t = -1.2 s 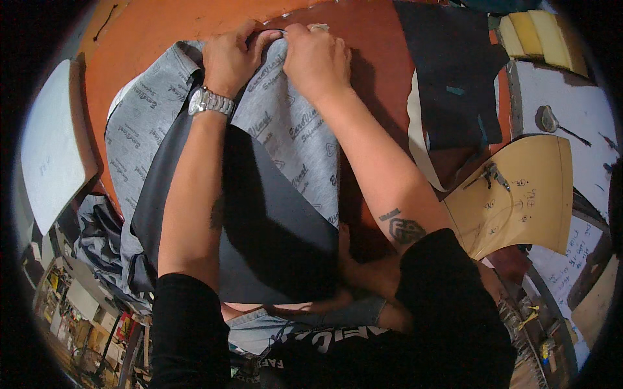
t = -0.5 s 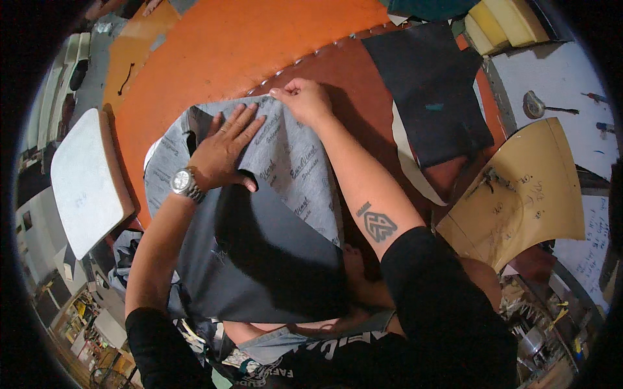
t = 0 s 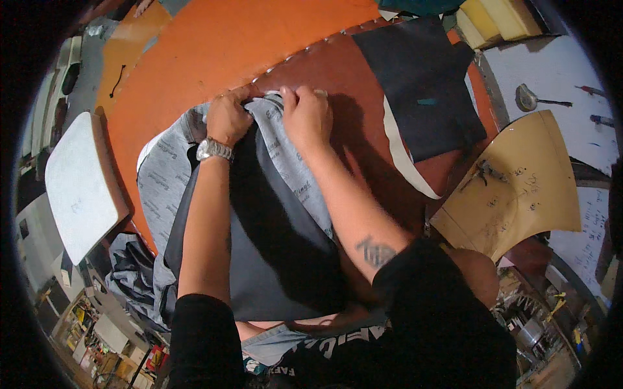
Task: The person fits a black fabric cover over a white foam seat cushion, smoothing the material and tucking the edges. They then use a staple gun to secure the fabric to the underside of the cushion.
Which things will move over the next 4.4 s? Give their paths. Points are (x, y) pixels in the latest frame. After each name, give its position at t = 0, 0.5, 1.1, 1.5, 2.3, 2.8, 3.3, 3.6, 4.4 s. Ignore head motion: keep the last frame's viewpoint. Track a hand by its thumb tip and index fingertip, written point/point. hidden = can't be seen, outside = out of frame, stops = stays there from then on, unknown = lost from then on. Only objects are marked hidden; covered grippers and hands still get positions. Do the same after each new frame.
black fabric cover with grey backing: (251, 209) (256, 206) (267, 204) (252, 217) (240, 227) (204, 203) outside outside (308, 364)
white foam seat cushion: (147, 151) (147, 151) (147, 151) (147, 151) (119, 216) hidden hidden outside outside
left hand: (242, 108)/(254, 94) (244, 102)/(253, 92) (264, 86)/(261, 85) (152, 228)/(154, 226) (185, 287)/(193, 273) (91, 376)/(79, 343) unknown
right hand: (269, 102)/(291, 99) (303, 120)/(305, 107) (314, 109)/(312, 109) (324, 97)/(326, 95) (340, 184)/(323, 187) (366, 151)/(361, 156) unknown

